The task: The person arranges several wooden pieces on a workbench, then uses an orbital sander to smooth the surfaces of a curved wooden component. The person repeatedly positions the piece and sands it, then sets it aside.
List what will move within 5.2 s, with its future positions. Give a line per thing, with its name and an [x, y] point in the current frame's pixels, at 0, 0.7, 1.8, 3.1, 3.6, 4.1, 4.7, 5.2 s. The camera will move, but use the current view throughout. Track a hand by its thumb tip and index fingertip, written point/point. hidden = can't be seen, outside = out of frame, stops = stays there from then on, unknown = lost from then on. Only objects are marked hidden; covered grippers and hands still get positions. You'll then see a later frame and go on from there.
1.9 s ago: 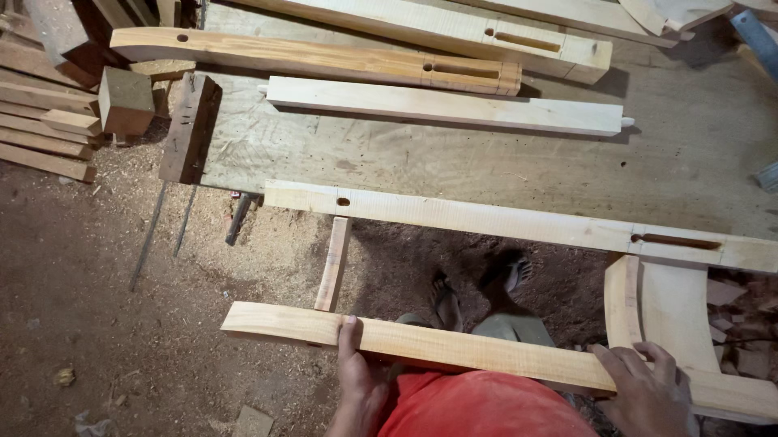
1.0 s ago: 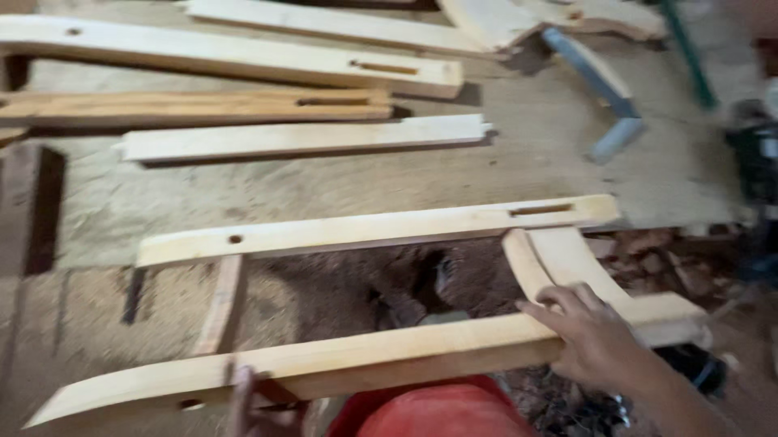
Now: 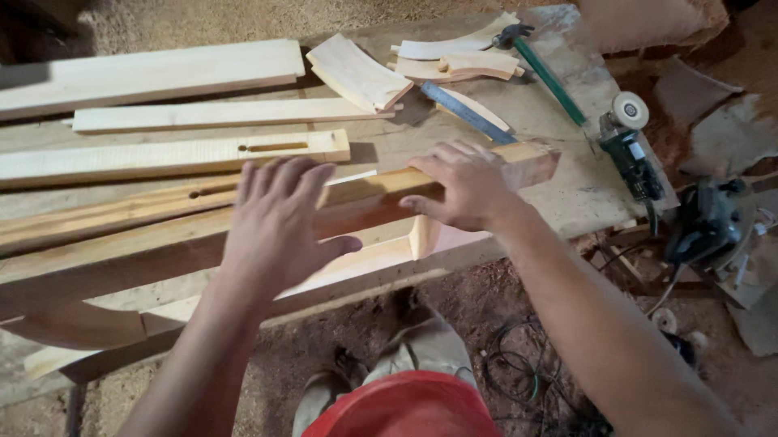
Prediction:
long tan wooden chair leg with slot: [225, 237] [279, 182] [373, 169] [398, 137] [381, 139] [374, 142] [390, 131] [396, 145]
long pale wooden chair leg with slot: [304, 285] [312, 285] [342, 271] [338, 261] [347, 268] stops
wide curved wooden panel: [456, 237] [480, 196] [504, 182] [510, 172] [477, 194] [474, 196] [513, 212] [546, 205]
narrow curved wooden rail with pegs: [421, 237] [419, 211] [431, 224] [428, 203] [436, 203] [430, 206] [441, 216] [441, 216]
curved wooden cross rail: [79, 325] [125, 289] [166, 278] [157, 242] [180, 254] stops
left hand: [352, 243]/[320, 166] [357, 192]/[350, 142] [499, 186]/[457, 147] [495, 153]/[470, 111] [501, 154]/[474, 107] [492, 155]/[463, 118] [509, 150]/[485, 109] [507, 165]/[477, 128]
right hand: [403, 210]/[412, 163] [480, 283]/[480, 265] [512, 196]/[507, 215] [518, 191]/[504, 188] [505, 199]/[494, 202] [504, 198]/[491, 198] [543, 218]/[535, 220] [569, 197]/[567, 217]

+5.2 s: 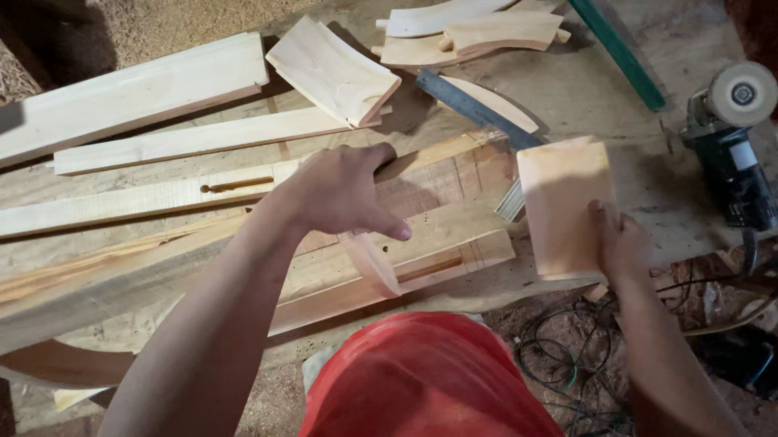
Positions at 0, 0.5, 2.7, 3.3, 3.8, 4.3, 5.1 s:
long tan wooden chair leg with slot: [213, 249] [223, 247] [239, 262] [264, 246] [202, 269] [192, 257] [140, 272]
wide curved wooden panel: [566, 209] [569, 210] hidden hidden hidden [595, 185] [595, 185]
left hand: [398, 236]/[385, 164] [394, 246]/[380, 167] [412, 165]/[403, 144] [129, 332]/[99, 228] [74, 293]/[69, 279] [82, 289]/[79, 273] [124, 322]/[71, 270]
right hand: [597, 201]/[601, 223] [593, 206]/[590, 223] [432, 217]/[437, 170] [418, 218]/[411, 169] unknown

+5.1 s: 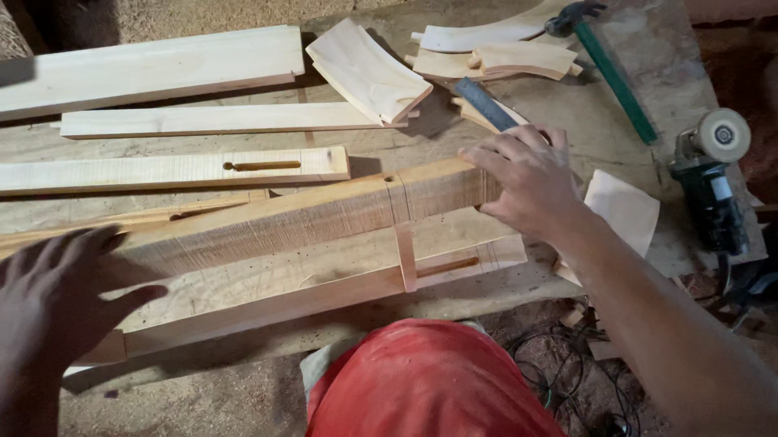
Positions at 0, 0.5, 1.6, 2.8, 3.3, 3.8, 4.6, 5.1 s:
long tan wooden chair leg with slot: [207, 243] [203, 240] [289, 193] [210, 232] [208, 237] [184, 276] [184, 275] [64, 317]
wide curved wooden panel: [620, 212] [620, 212] [620, 212] [615, 229] [621, 240] stops
curved wooden cross rail: [100, 348] [100, 348] [100, 348] [100, 348] [100, 348] [100, 348] [11, 349] [17, 353]
left hand: [157, 296]/[113, 232] [322, 244]/[308, 164] [314, 226]/[300, 166] [311, 224]/[305, 179] [292, 230]/[303, 186] [72, 310]/[40, 286] [16, 338]/outside [25, 327]/[15, 326]
right hand: [478, 210]/[462, 153] [482, 200]/[471, 150] [562, 322]/[591, 286] [635, 238]/[645, 241] [503, 232]/[538, 192] [446, 224]/[427, 170] [460, 220]/[444, 177] [437, 227]/[413, 178]

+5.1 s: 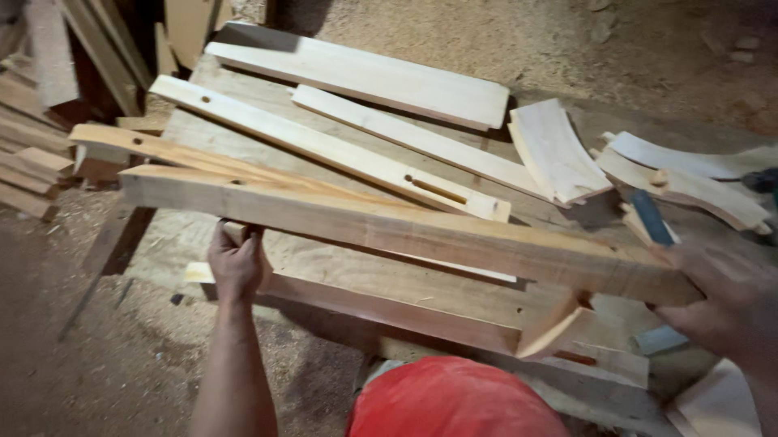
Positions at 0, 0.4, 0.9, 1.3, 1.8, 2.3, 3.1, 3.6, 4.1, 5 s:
long tan wooden chair leg with slot: [407, 231] [416, 176] [406, 185] [419, 168] [444, 182] stops
long pale wooden chair leg with slot: [401, 318] [401, 318] [401, 318] [401, 318] [401, 318] [427, 297] [398, 285] [398, 285] [407, 288] [410, 286]
wide curved wooden panel: [723, 407] [723, 407] [723, 407] [723, 407] [719, 401] [756, 386] [657, 320] [690, 336] [702, 335] [720, 365]
narrow curved wooden rail with pegs: [553, 328] [553, 328] [553, 328] [553, 328] [553, 328] [564, 287] [470, 239] [483, 255] [470, 256] [470, 256]
curved wooden cross rail: [237, 237] [244, 230] [257, 243] [261, 254] [279, 249] [297, 244] stops
left hand: [258, 220]/[249, 215] [266, 219]/[256, 219] [272, 225]/[258, 222] [286, 240]/[269, 238] [423, 305]/[397, 275] [576, 340]/[567, 302] [456, 274]/[445, 238] [484, 300]/[474, 252] [503, 322]/[504, 306] [505, 323]/[503, 308]
right hand: [654, 299]/[664, 249] [638, 270]/[650, 214] [557, 259]/[551, 234] [552, 241]/[553, 226] [769, 365]/outside outside [698, 341]/[698, 304] [682, 351]/[686, 311] [689, 342]/[680, 314] [733, 333]/[688, 309]

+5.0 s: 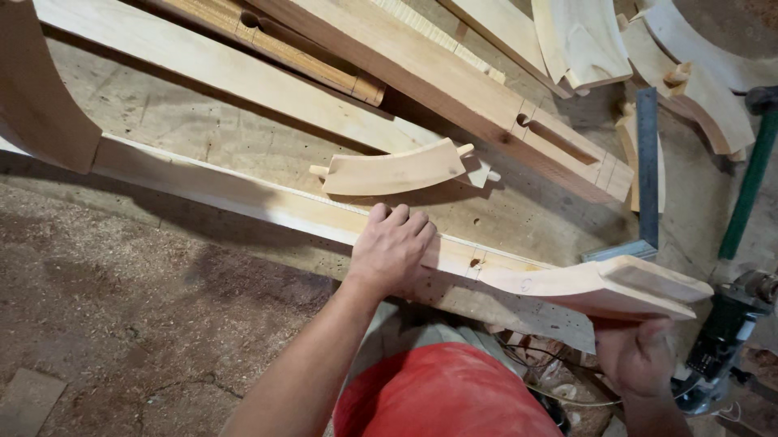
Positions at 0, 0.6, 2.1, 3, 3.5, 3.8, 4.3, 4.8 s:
long pale wooden chair leg with slot: [292, 209] [292, 207] [292, 198] [298, 202] [294, 198] [336, 200] stops
wide curved wooden panel: [602, 289] [598, 280] [601, 315] [602, 303] [568, 290] [554, 323] [574, 353] [661, 342]
left hand: [419, 251]/[422, 233] [420, 254]/[421, 230] [418, 248]/[421, 225] [414, 258]/[416, 228] [417, 259]/[414, 216] [475, 300]/[509, 231] [616, 384]/[642, 362] [682, 389]/[730, 375]
right hand: [665, 318]/[623, 267] [661, 304]/[620, 259] [650, 345]/[631, 308] [667, 335]/[651, 288] [661, 299]/[620, 275] [633, 328]/[593, 307] [623, 383]/[573, 366] [676, 364]/[687, 360]

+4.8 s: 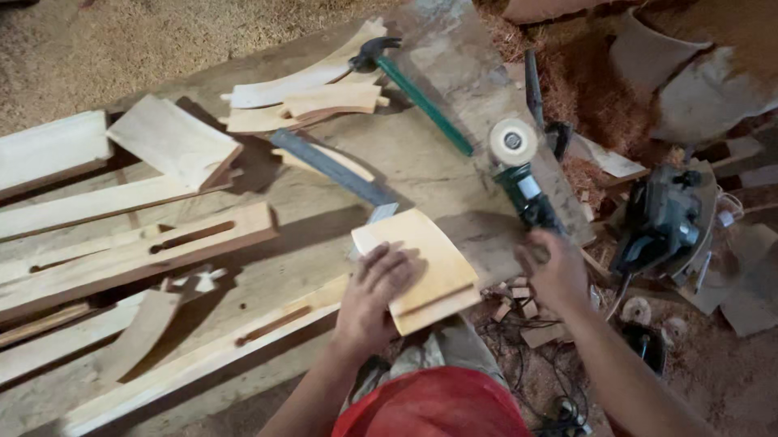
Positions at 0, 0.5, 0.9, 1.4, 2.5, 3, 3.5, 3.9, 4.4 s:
wide curved wooden panel: [419, 269] [449, 253] [436, 245] [436, 245] [436, 245] [441, 254] [444, 247] [449, 249] [449, 250]
green angle grinder with sanding disc: [520, 180] [519, 197] [560, 240] [627, 359] [640, 414] [567, 366] [508, 357] [492, 358] [499, 354]
left hand: [412, 304]/[414, 266] [447, 288]/[469, 260] [509, 308]/[503, 267] [561, 429]/[550, 423] [470, 241]/[440, 193] [490, 236]/[453, 193] [472, 222]/[453, 195] stops
right hand: [511, 252]/[528, 236] [505, 213]/[513, 195] [529, 254]/[539, 238] [663, 348]/[608, 315] [647, 413]/[629, 380] [551, 394]/[571, 351] [492, 388]/[512, 341] [477, 393]/[500, 342] [481, 389]/[502, 338]

